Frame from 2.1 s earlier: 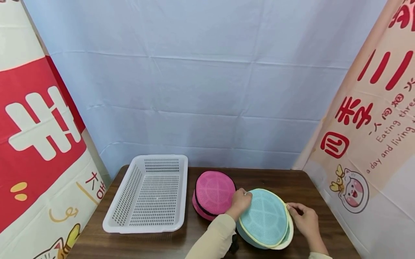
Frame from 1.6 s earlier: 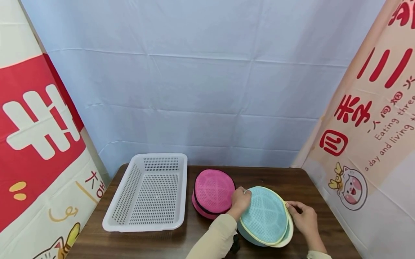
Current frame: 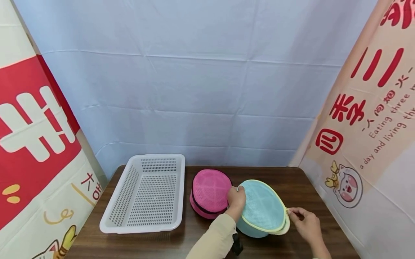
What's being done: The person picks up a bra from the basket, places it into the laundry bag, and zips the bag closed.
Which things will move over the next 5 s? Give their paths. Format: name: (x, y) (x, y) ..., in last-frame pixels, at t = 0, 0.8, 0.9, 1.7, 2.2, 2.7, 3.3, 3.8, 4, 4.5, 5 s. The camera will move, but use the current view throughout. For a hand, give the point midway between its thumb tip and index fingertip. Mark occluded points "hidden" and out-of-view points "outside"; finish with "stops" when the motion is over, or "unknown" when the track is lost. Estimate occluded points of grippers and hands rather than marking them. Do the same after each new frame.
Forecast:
left hand: (247, 189) (245, 188) (245, 189) (248, 188) (250, 180) (254, 182) (254, 186) (252, 186) (253, 187) (252, 188) (249, 187)

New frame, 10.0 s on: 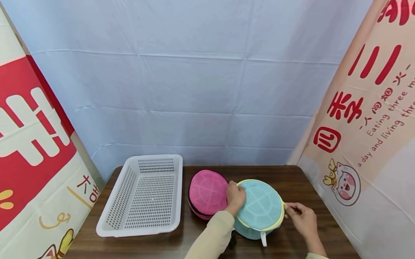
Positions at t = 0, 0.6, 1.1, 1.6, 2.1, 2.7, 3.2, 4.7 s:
left hand: (244, 185) (243, 187) (243, 188) (245, 189) (247, 182) (254, 178) (255, 181) (247, 186)

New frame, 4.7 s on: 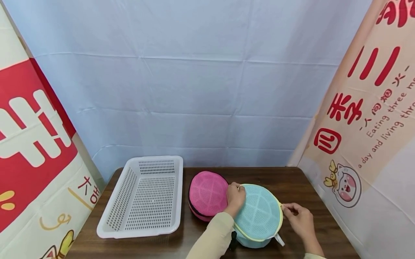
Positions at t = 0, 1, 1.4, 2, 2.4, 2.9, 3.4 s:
right hand: (287, 206) (291, 206) (291, 209) (291, 213) stops

